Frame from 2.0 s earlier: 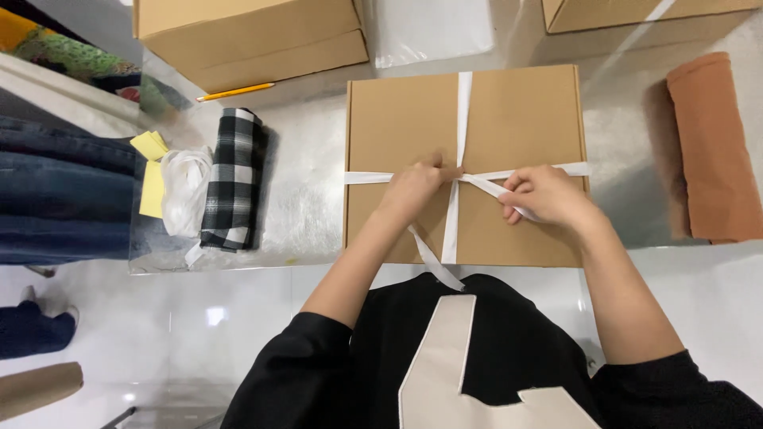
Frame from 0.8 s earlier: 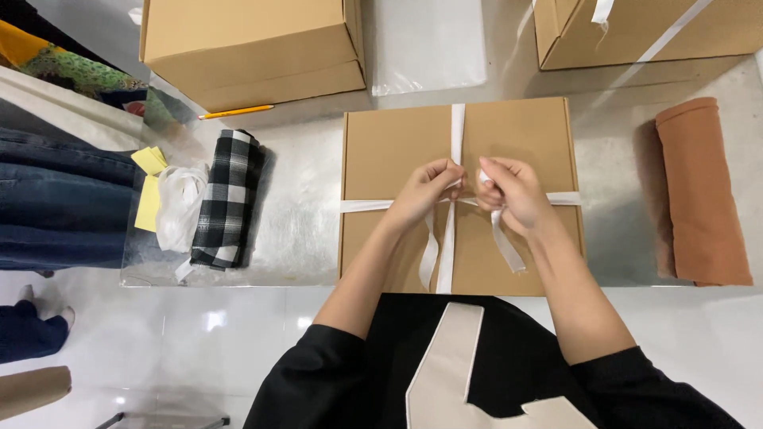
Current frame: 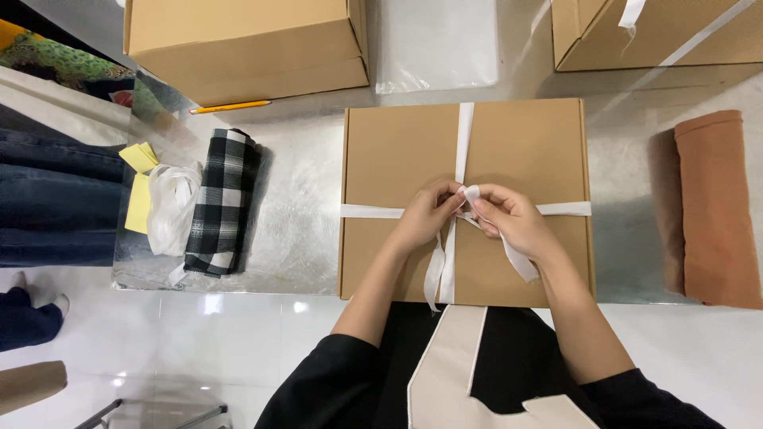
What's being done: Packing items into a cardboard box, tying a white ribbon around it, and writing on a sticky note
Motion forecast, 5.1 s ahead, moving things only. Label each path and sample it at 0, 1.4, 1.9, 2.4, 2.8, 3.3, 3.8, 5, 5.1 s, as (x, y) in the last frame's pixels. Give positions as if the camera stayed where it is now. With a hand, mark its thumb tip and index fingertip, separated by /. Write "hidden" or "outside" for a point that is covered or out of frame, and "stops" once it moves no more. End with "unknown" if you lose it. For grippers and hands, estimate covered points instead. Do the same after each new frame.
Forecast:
left hand: (463, 194)/(468, 193) (469, 205)/(477, 197) (468, 207)/(477, 199) (466, 206)/(475, 200) (471, 207)/(478, 189) (474, 222)/(482, 215) (463, 210)/(477, 200) (408, 198)/(413, 197) (404, 202)/(406, 199)
right hand: (477, 202)/(464, 192) (470, 217)/(466, 198) (467, 215)/(485, 196) (465, 217)/(470, 186) (470, 218)/(479, 192) (485, 214)/(499, 185) (491, 185)/(488, 169) (519, 192)/(518, 183) (518, 193)/(516, 183)

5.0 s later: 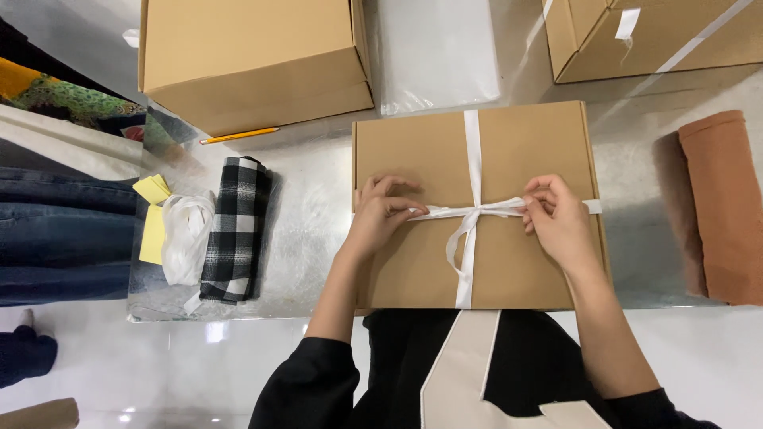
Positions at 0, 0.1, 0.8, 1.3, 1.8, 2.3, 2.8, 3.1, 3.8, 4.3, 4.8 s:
left hand: (420, 213)/(425, 211) (416, 217)/(418, 214) (530, 256)/(526, 245) (458, 208)/(453, 204) (455, 224)/(448, 224) (427, 248)/(420, 248) (421, 252)/(412, 240) (474, 206)/(454, 167) (472, 217)/(464, 207) (462, 203)/(461, 199) (451, 207)/(452, 207)
right hand: (529, 201)/(527, 192) (528, 202)/(525, 192) (478, 179)/(468, 170) (478, 220)/(472, 211) (472, 221)/(468, 212) (476, 224)/(472, 217) (478, 222)/(474, 197) (505, 207)/(503, 192) (508, 204)/(515, 183) (504, 213)/(501, 197) (508, 206)/(504, 196)

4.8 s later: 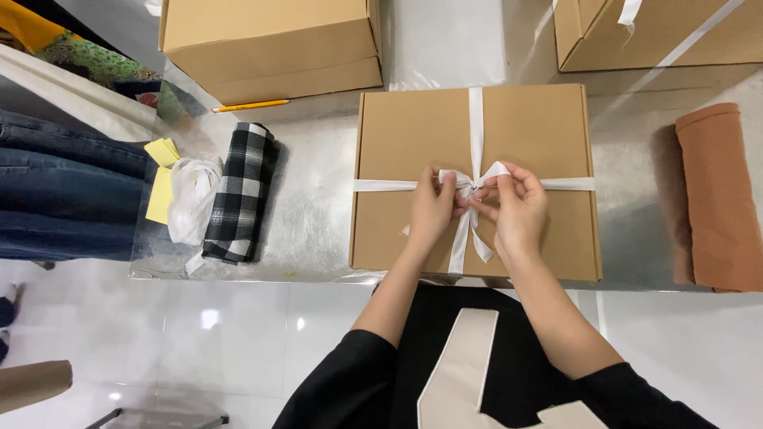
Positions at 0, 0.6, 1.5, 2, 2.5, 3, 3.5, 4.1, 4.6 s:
flat cardboard box: (473, 180) (473, 180) (473, 186) (484, 159) (485, 155) (476, 160) (535, 131) stops
white ribbon: (476, 185) (472, 188) (472, 161) stops
yellow pencil: (250, 105) (250, 105) (250, 105) (250, 105) (250, 105) (250, 105) (250, 105) (262, 100) (267, 116)
left hand: (449, 176)/(450, 178) (437, 180)/(439, 186) (366, 181)/(351, 171) (389, 154)/(380, 148) (385, 159)/(379, 152) (347, 161)/(337, 154) (178, 199)/(174, 191) (165, 205)/(158, 201) (156, 209)/(145, 207)
right hand: (504, 176)/(501, 167) (520, 178)/(520, 172) (553, 172)/(593, 146) (555, 126)/(582, 104) (557, 125)/(568, 117) (522, 135)/(534, 127) (282, 141)/(278, 132) (237, 118)/(232, 106) (237, 124)/(235, 113)

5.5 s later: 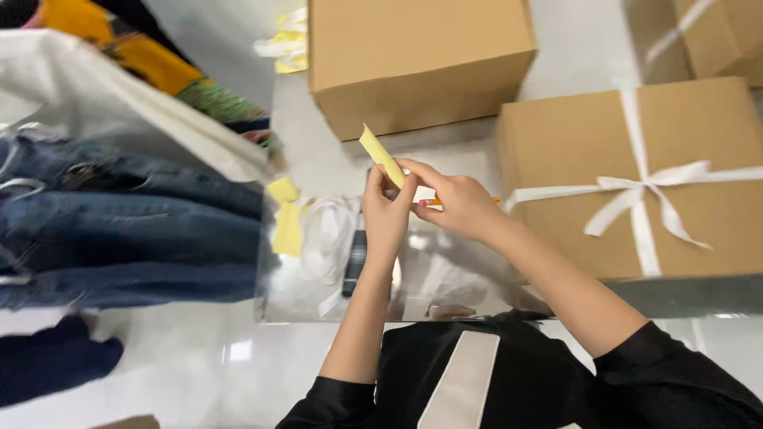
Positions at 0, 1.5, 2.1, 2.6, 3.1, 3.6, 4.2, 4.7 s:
yellow pencil: (459, 201) outside outside outside (743, 102) (739, 108) (751, 123) (728, 120)
yellow sticky note: (383, 156) (712, 166) (728, 166) (716, 167) stops
left hand: (415, 176)/(401, 177) (680, 176)/(675, 125) (681, 175)/(676, 130) (687, 175)/(673, 139) (690, 175)/(677, 148) (692, 174)/(676, 152) (695, 172)/(674, 155) (690, 165)/(666, 154)
right hand: (417, 211)/(400, 161) (719, 139)/(736, 133) (740, 117)/(760, 111) outside outside/(761, 87) outside/(761, 97) (721, 115)/(719, 111) (688, 120)/(698, 138)

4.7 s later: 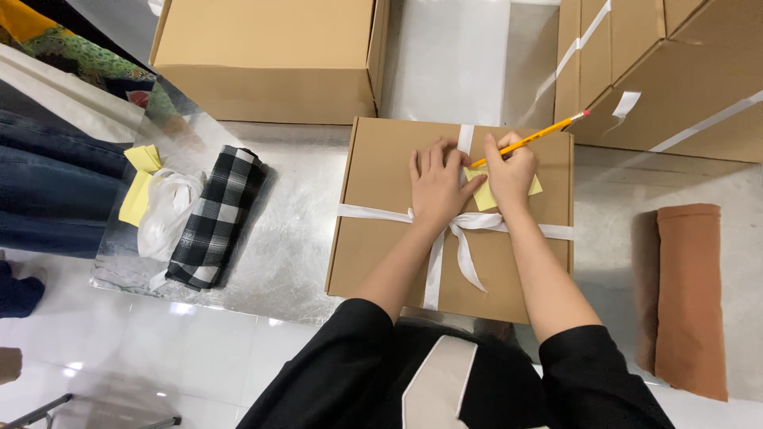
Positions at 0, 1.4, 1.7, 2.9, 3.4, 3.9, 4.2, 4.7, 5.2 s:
yellow pencil: (529, 139) (545, 143) (548, 144) (565, 141) (556, 130) (566, 137) stops
right hand: (490, 137)/(496, 155) (510, 137)/(508, 156) (516, 135)/(512, 155) (510, 126)/(510, 142) (512, 130)/(510, 153) (524, 128)/(518, 152) (519, 129)/(515, 154) (524, 129)/(519, 150) (532, 125)/(523, 149)

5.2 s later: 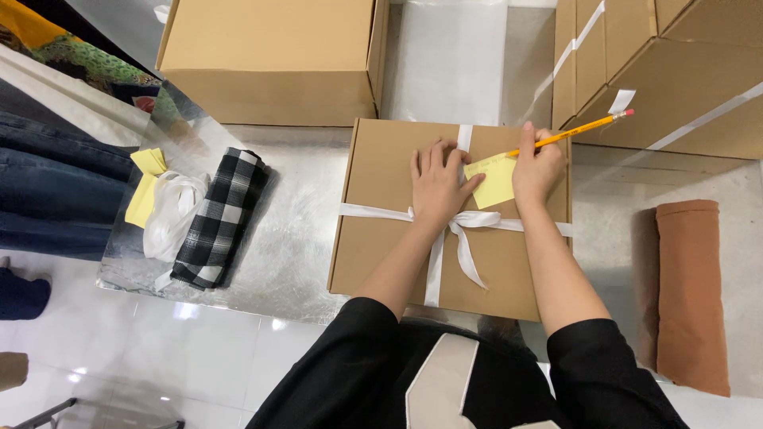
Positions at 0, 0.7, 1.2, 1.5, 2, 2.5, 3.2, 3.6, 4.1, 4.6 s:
yellow pencil: (569, 133) (527, 139) (535, 141) (540, 143) (536, 176) (544, 176) (502, 176) (520, 167) (523, 166) (402, 151)
left hand: (481, 179)/(464, 164) (476, 185)/(464, 165) (477, 184)/(464, 164) (477, 185)/(465, 165) (462, 165)/(455, 153) (463, 171)/(455, 168) (457, 180)/(470, 159) (455, 182)/(467, 157) (454, 188)/(453, 160) (418, 187)/(409, 162)
right hand: (531, 123)/(522, 147) (484, 141)/(485, 163) (494, 138)/(493, 162) (500, 137)/(496, 162) (510, 155)/(522, 144) (521, 150)/(528, 149) (485, 158)/(514, 156) (506, 152)/(530, 145) (524, 146)/(530, 139) (432, 160)/(429, 144)

